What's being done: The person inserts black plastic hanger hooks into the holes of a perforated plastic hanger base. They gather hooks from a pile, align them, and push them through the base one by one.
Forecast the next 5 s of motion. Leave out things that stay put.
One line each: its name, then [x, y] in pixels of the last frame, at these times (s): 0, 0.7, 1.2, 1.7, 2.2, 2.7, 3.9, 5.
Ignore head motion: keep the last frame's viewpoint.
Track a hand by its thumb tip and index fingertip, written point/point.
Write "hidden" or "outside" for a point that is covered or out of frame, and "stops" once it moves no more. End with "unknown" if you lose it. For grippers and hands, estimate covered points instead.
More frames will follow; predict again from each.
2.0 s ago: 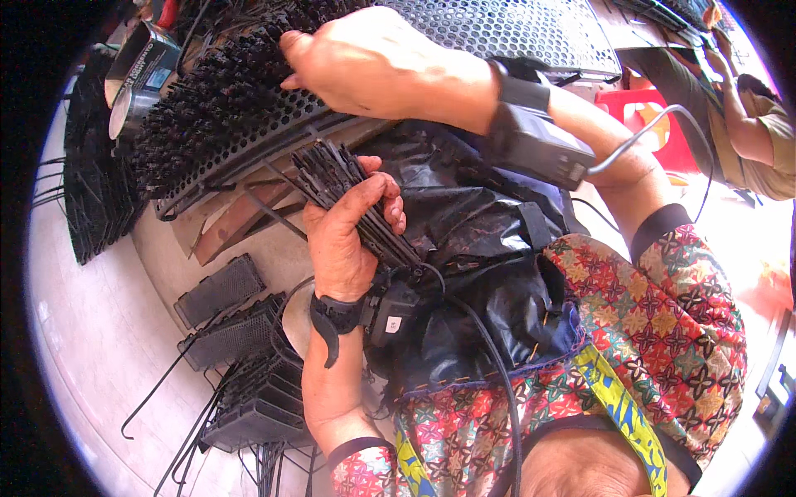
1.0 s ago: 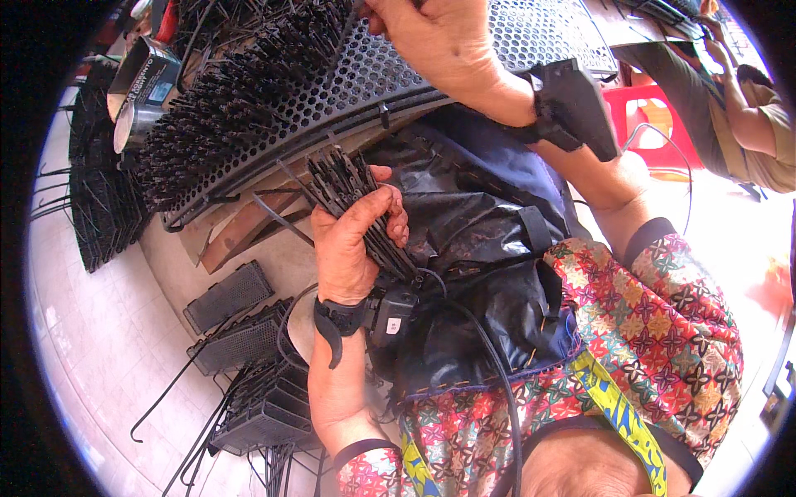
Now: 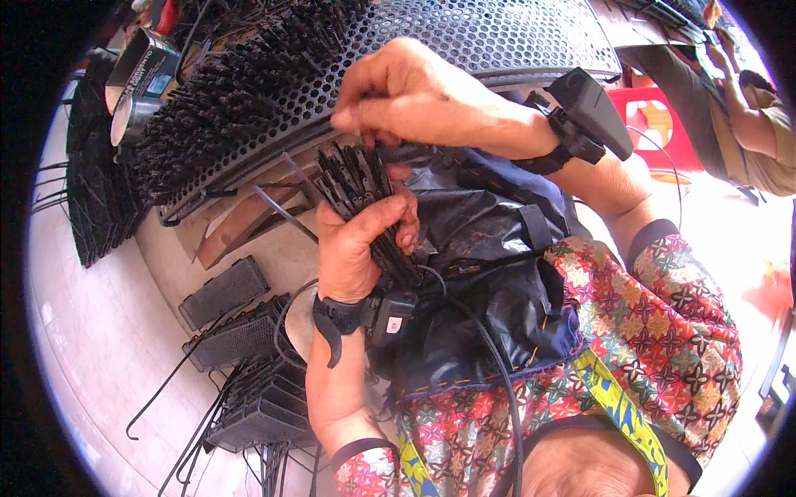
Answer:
small bunch of black plastic hooks: hidden hidden hidden [370, 156] [372, 133] [380, 132] [336, 35] [270, 60]
left hand: [397, 202]/[398, 175] [384, 185]/[384, 166] [385, 189]/[390, 168] [389, 185]/[390, 163] [377, 182]/[385, 155] [368, 170]/[377, 158] [374, 168]/[378, 151] [378, 170]/[384, 165]
right hand: [338, 118]/[343, 121] [267, 78]/[275, 70] [269, 104]/[278, 91] [351, 132]/[362, 128] [362, 119]/[358, 120] [371, 111]/[371, 115] [328, 42]/[330, 29] [270, 71]/[294, 58]

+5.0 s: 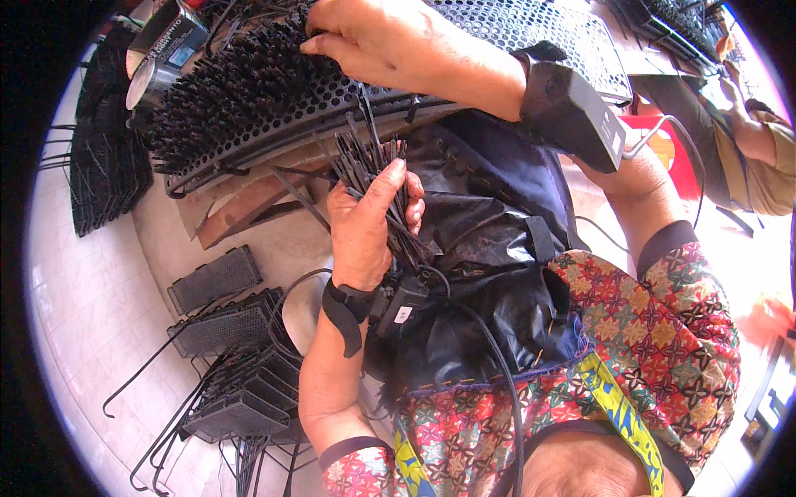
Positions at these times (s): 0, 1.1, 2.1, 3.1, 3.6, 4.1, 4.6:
black plastic hook: [369, 122] [375, 116] [305, 56] hidden hidden hidden hidden
black plastic hook: hidden hidden hidden [353, 130] [393, 52] [347, 47] hidden
left hand: [398, 164]/[403, 161] [404, 166]/[410, 166] [388, 159]/[395, 153] [406, 171]/[413, 156] [413, 174]/[418, 160] [407, 171]/[414, 161] [411, 175]/[419, 165]
right hand: [306, 51]/[331, 42] [368, 80]/[376, 60] [310, 45]/[323, 37] [340, 104]/[353, 87] [390, 22]/[396, 37] [343, 27]/[351, 23] [338, 88]/[332, 58]

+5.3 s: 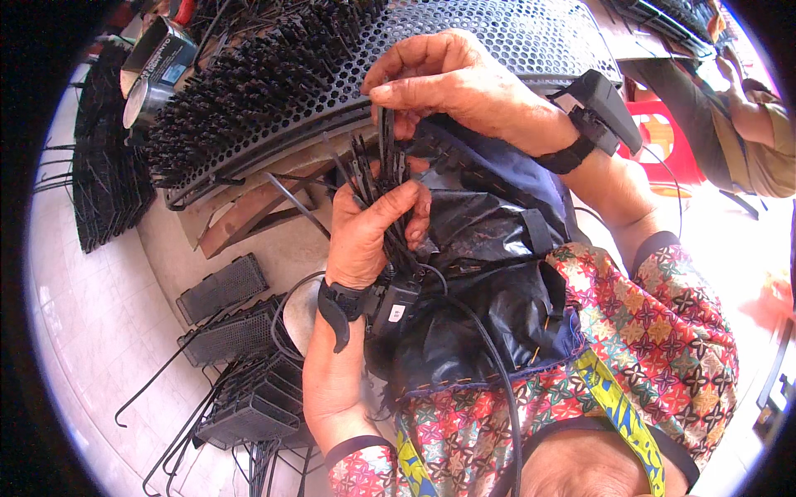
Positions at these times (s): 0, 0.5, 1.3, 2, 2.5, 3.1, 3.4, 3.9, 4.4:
small bunch of black plastic hooks: [387, 143] [390, 128] [389, 29] [384, 36] [388, 32] [353, 37] [335, 36] hidden hidden
right hand: [378, 99]/[374, 102] [381, 113]/[375, 107] [396, 10]/outside [371, 30]/[373, 13] [387, 24]/[385, 18] [352, 37]/[362, 30] [341, 39]/[362, 29] [346, 48]/[350, 40] [338, 43]/[338, 36]

